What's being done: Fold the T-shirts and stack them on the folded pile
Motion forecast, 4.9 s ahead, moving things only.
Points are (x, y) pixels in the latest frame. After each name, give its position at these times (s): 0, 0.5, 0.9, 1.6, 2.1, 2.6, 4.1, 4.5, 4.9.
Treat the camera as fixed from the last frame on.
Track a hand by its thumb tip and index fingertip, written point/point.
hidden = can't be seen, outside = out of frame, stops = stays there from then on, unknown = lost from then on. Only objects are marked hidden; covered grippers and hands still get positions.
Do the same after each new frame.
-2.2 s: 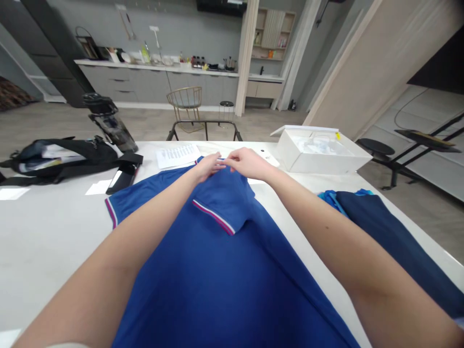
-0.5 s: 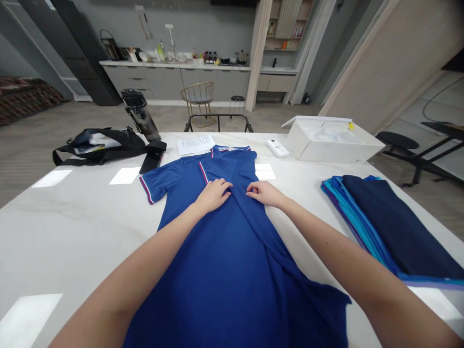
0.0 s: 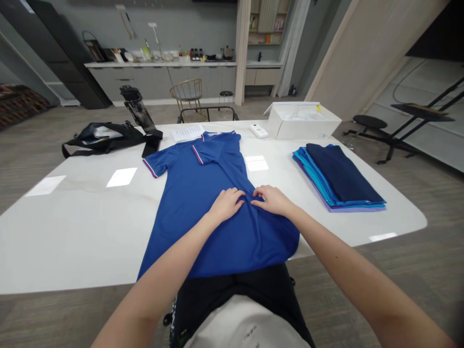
royal blue polo shirt with striped trim: (214, 203) (210, 210) (210, 212) (207, 216) (206, 217) (208, 213) (209, 203) (208, 197) (207, 193)
left hand: (243, 201)/(246, 197) (258, 225)/(262, 215) (271, 242)/(275, 230) (240, 259)/(249, 253) (226, 274)/(235, 268) (229, 290)/(230, 287) (179, 156)/(180, 155) (172, 149)/(167, 149) (168, 152)/(163, 151)
right hand: (252, 202)/(255, 197) (274, 231)/(271, 227) (292, 248)/(289, 244) (286, 265)/(277, 254) (280, 272)/(267, 268) (275, 284)/(271, 282) (203, 153)/(206, 156) (183, 146)/(182, 140) (184, 140)/(183, 141)

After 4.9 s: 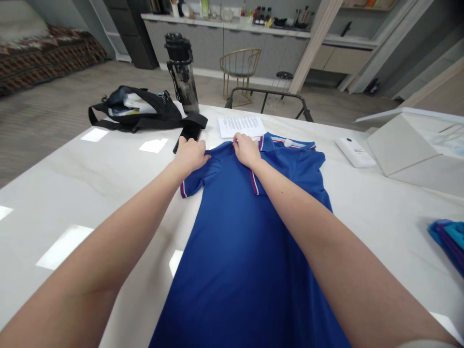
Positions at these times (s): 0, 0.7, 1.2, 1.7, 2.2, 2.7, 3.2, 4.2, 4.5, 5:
royal blue polo shirt with striped trim: (250, 237) (262, 256) (267, 244) (278, 250) (283, 254) (286, 304) (298, 333) outside outside outside
left hand: (209, 155)/(202, 150) (283, 125)/(266, 141) (259, 154)/(260, 146) (268, 123)/(263, 126) (279, 161)/(279, 157) (279, 242)/(268, 237) (267, 327)/(251, 309) outside outside outside
right hand: (235, 142)/(233, 142) (265, 137)/(260, 135) (295, 183)/(304, 189) (329, 153)/(327, 154) (313, 165)/(312, 160) (284, 233)/(276, 228) (285, 271)/(275, 259) outside outside outside

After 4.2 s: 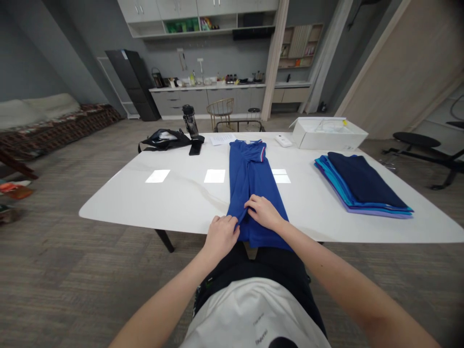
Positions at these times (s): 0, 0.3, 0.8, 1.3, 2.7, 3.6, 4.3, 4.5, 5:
royal blue polo shirt with striped trim: (252, 191) (254, 191) (255, 191) (255, 191) (255, 193) (256, 193) (255, 170) stops
left hand: (237, 226)/(239, 226) (248, 236)/(251, 232) (245, 241)/(250, 238) (231, 244)/(244, 238) (228, 246)/(229, 249) (225, 242)/(234, 242) (238, 171)/(236, 171) (242, 170)/(237, 173) (241, 168)/(239, 170)
right hand: (249, 210)/(244, 210) (258, 227)/(253, 228) (263, 237)/(259, 235) (271, 242)/(266, 241) (290, 249)/(288, 248) (296, 247)/(288, 245) (285, 174)/(285, 175) (272, 174)/(274, 178) (274, 173)/(277, 174)

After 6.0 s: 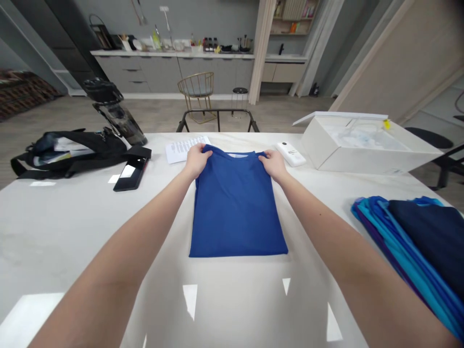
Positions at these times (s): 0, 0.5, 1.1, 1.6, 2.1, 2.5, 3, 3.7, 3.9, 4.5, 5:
royal blue polo shirt with striped trim: (236, 201) (235, 197) (235, 189) (263, 199) outside outside (407, 260) (394, 263) (388, 258) (400, 251) (413, 243)
right hand: (259, 156)/(259, 155) (248, 161)/(258, 162) (256, 160)/(257, 158) (463, 266)/(432, 237) unknown

